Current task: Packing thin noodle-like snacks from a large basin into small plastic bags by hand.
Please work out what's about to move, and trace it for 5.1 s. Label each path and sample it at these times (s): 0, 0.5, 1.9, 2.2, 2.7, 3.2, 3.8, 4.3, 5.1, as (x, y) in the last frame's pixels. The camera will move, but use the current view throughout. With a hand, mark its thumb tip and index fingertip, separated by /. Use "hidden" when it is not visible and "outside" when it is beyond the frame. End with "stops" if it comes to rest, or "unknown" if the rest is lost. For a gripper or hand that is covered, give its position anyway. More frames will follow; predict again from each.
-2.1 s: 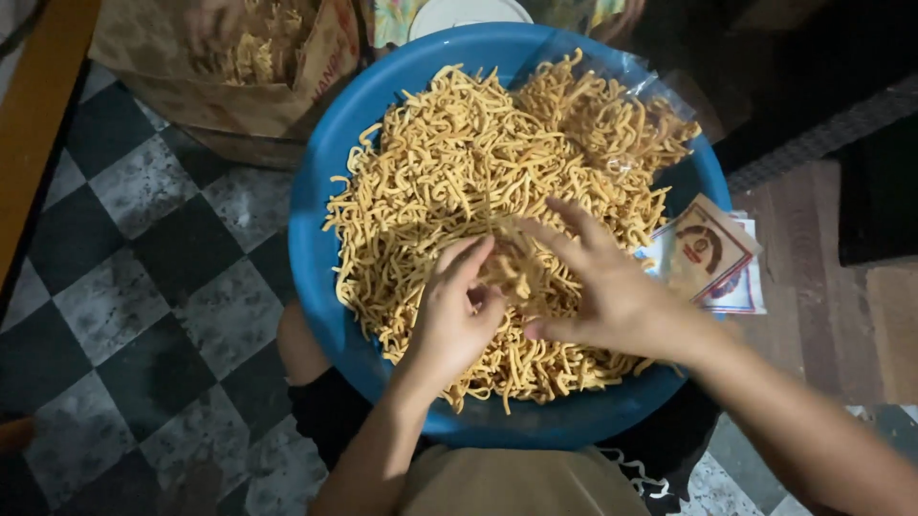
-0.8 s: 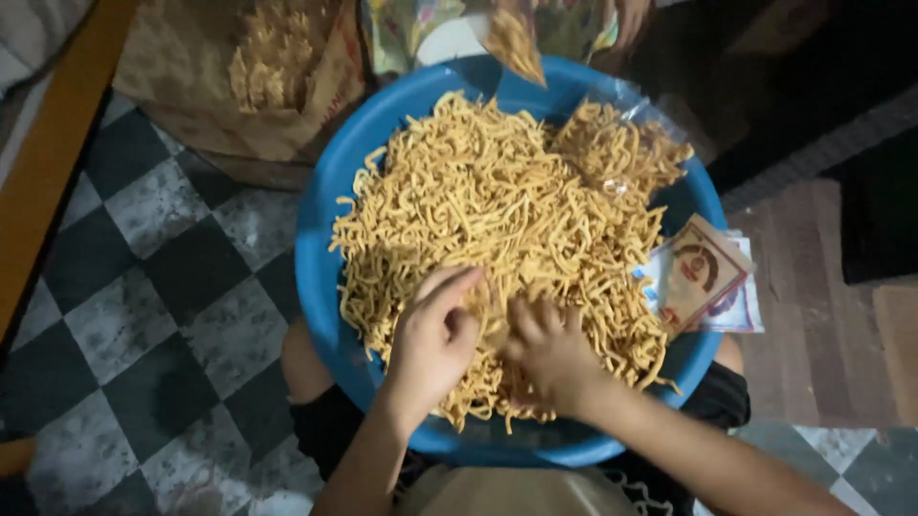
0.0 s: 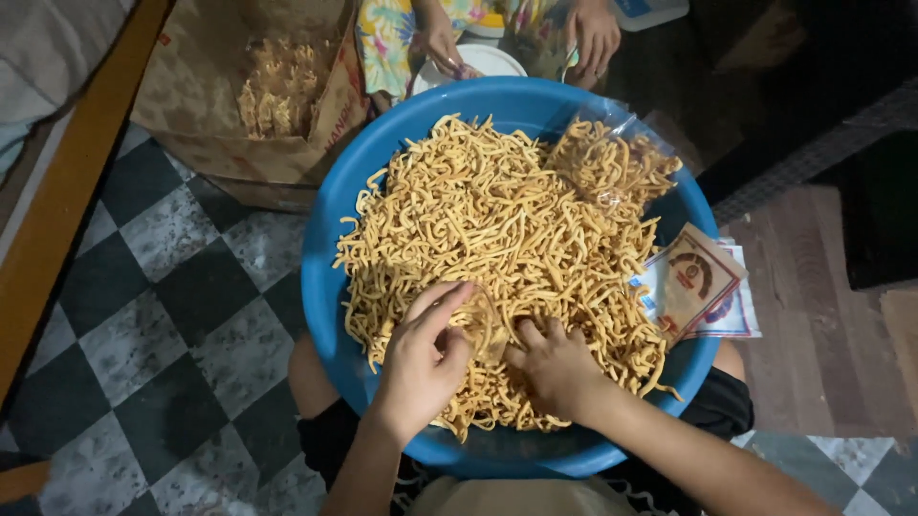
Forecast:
small clear printed plastic bag: (483, 327) (476, 320) (535, 321) (532, 316) (529, 316) (513, 312) (502, 312) (508, 316) (502, 332)
left hand: (457, 337)/(471, 289) (449, 340)/(465, 285) (519, 345)/(514, 291) (522, 351)/(517, 294) (514, 350)/(511, 300) (497, 336)/(499, 288) (488, 338)/(493, 284) (490, 342)/(499, 290) (488, 342)/(502, 291)
right hand: (511, 377)/(511, 348) (547, 366)/(525, 337) (587, 311)/(573, 295) (549, 333)/(553, 334) (563, 281)/(548, 275) (511, 307)/(500, 257) (512, 343)/(522, 329) (520, 301)/(524, 277) (504, 363)/(507, 348)

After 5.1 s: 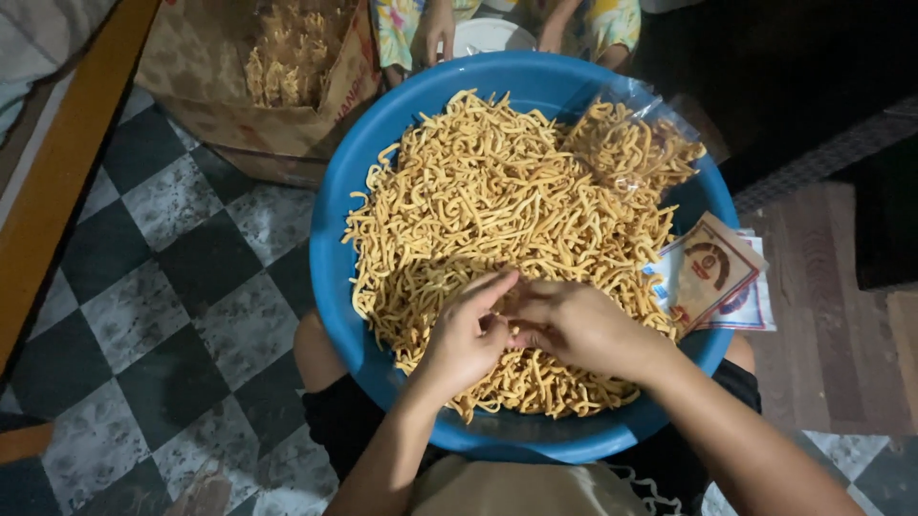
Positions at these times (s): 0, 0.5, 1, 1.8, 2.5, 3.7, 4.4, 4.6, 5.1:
small clear printed plastic bag: (514, 312) (514, 311) (517, 310) (537, 299) (528, 284) (536, 267) (543, 109) (566, 107) (566, 107)
left hand: (499, 322)/(516, 271) (496, 317)/(524, 273) (504, 320)/(527, 274) (507, 323)/(525, 265) (514, 270)/(552, 247) (505, 271)/(531, 259) (464, 312)/(492, 290) (471, 311)/(499, 293) (487, 313)/(508, 300)
right hand: (514, 343)/(517, 329) (506, 312)/(524, 312) (512, 316)/(518, 310) (543, 339)/(561, 311) (599, 249)/(588, 279) (557, 240)/(583, 270) (550, 88)/(557, 77) (600, 158)/(604, 149) (740, 258)/(749, 226)

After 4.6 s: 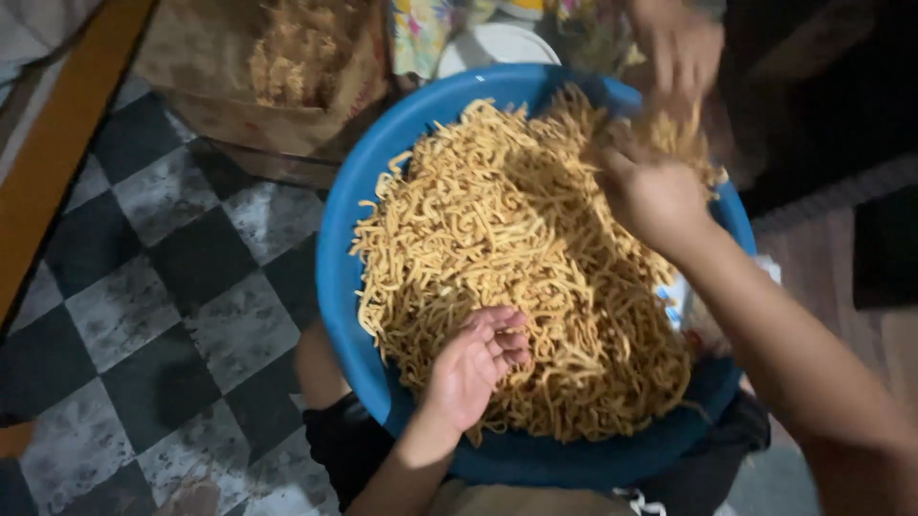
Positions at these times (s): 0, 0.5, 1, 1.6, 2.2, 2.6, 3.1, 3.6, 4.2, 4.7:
small clear printed plastic bag: (717, 283) (709, 284) (711, 287) (643, 321) (576, 420) (525, 288) (487, 309) (474, 317) (464, 314) (465, 304)
left hand: (480, 328)/(509, 310) (497, 331)/(518, 318) (532, 352)/(543, 337) (597, 386)/(592, 328) (558, 361)/(569, 345) (456, 300)/(456, 313) (406, 307)/(418, 288) (412, 313)/(417, 288) (412, 322)/(414, 291) (408, 322)/(408, 293)
right hand: (611, 173)/(616, 164) (749, 276)/(758, 243) (746, 283)/(755, 233) (661, 341)/(656, 336) (594, 374)/(589, 373) (527, 267)/(537, 218) (503, 296)/(501, 225) (507, 282)/(502, 230) (509, 286)/(516, 230) (509, 284)/(514, 228)

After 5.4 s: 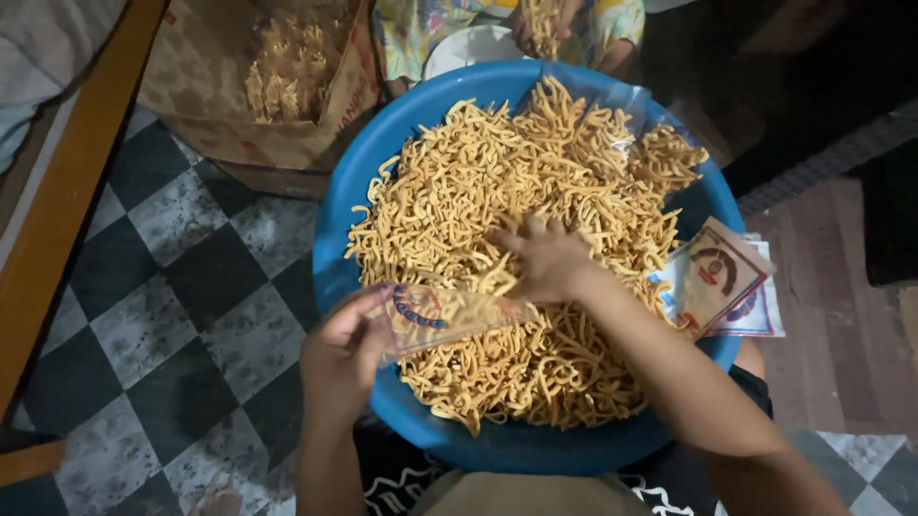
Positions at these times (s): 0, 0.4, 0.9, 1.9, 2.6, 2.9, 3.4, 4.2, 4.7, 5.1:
small clear printed plastic bag: (442, 314) (467, 345) (477, 321) (541, 308) (558, 330) (561, 333) (524, 316) (500, 334) (513, 321) (522, 320)
left hand: (381, 326)/(388, 293) (409, 338)/(424, 312) (424, 321)/(459, 294) (525, 329)/(539, 291) (544, 359)/(537, 298) (549, 362)/(549, 303) (517, 340)/(519, 287) (477, 341)/(495, 301) (488, 339)/(506, 297) (490, 334)/(511, 294)
right hand: (506, 301)/(485, 227) (535, 285)/(506, 229) (538, 288)/(511, 247) (648, 334)/(604, 272) (597, 300)/(581, 285) (604, 269)/(595, 248) (546, 353)/(535, 333) (511, 347)/(508, 350) (540, 338)/(520, 332) (523, 317)/(531, 297)

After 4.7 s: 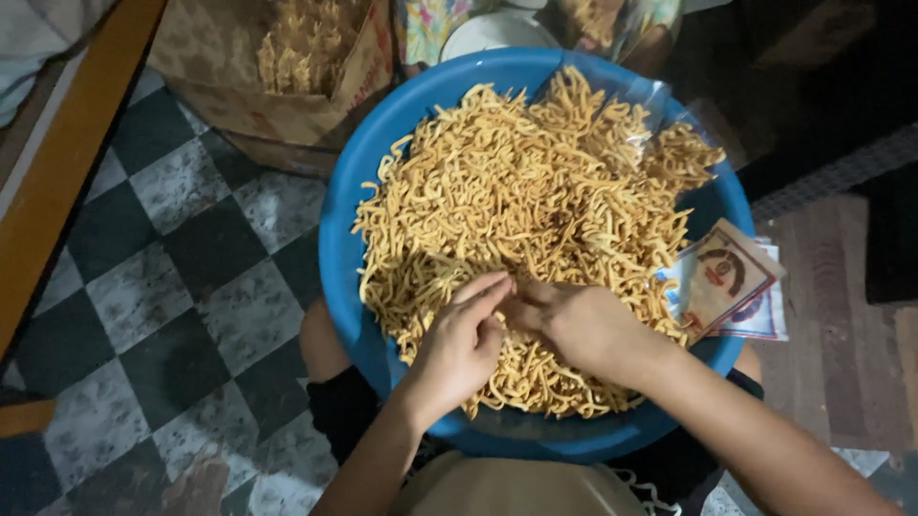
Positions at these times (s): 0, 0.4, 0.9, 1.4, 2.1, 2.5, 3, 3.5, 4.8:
small clear printed plastic bag: (516, 310) (527, 308) (523, 306) (544, 317) (534, 332) (498, 287) (468, 302) (499, 324) (534, 299)
left hand: (491, 325)/(511, 285) (494, 320)/(517, 282) (501, 319)/(513, 277) (549, 294)/(533, 290) (497, 325)/(521, 289) (457, 305)/(480, 267) (425, 314)/(447, 270) (458, 336)/(483, 289) (508, 311)/(516, 264)
right hand: (543, 328)/(523, 321) (527, 306)/(535, 286) (533, 326)/(534, 303) (539, 339)/(549, 314) (562, 346)/(564, 344) (542, 265)/(542, 214) (498, 295)/(494, 228) (517, 291)/(511, 246) (597, 220)/(620, 199)

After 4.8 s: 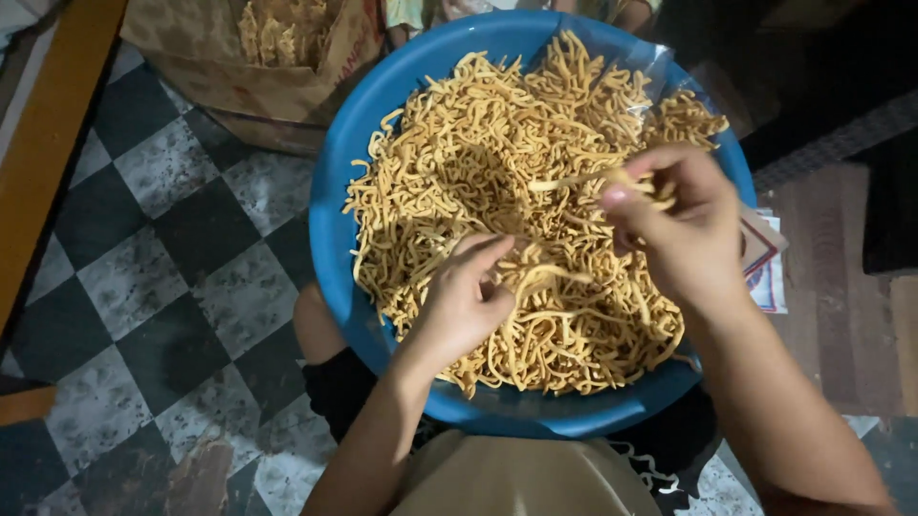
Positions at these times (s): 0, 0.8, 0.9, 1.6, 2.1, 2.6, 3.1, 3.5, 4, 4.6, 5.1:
small clear printed plastic bag: (534, 278) (517, 263) (524, 267) (525, 254) (549, 303) (598, 94) (620, 92) stops
small clear printed plastic bag: (755, 241) (755, 241) (755, 241) (755, 241) (755, 241) (755, 241) (728, 241) (738, 247) (587, 345) (499, 276) (454, 259)
left hand: (506, 290)/(515, 242) (480, 279)/(509, 240) (480, 272)/(507, 243) (514, 228)/(543, 218) (557, 278)/(561, 265) (501, 289)/(504, 262) (515, 305)/(520, 296) (523, 309)/(528, 299) (568, 327)/(574, 329) (475, 291)/(467, 290) (406, 257)/(420, 242)
right hand: (599, 194)/(624, 173) (566, 268)/(558, 264) (550, 276)/(556, 271) (596, 204)/(572, 253) (583, 277)/(580, 296) (618, 107)/(644, 109) (725, 184)/(755, 183) (766, 215)/(773, 210) (598, 342)/(597, 332) (551, 287)/(547, 245) (530, 311)/(524, 250)

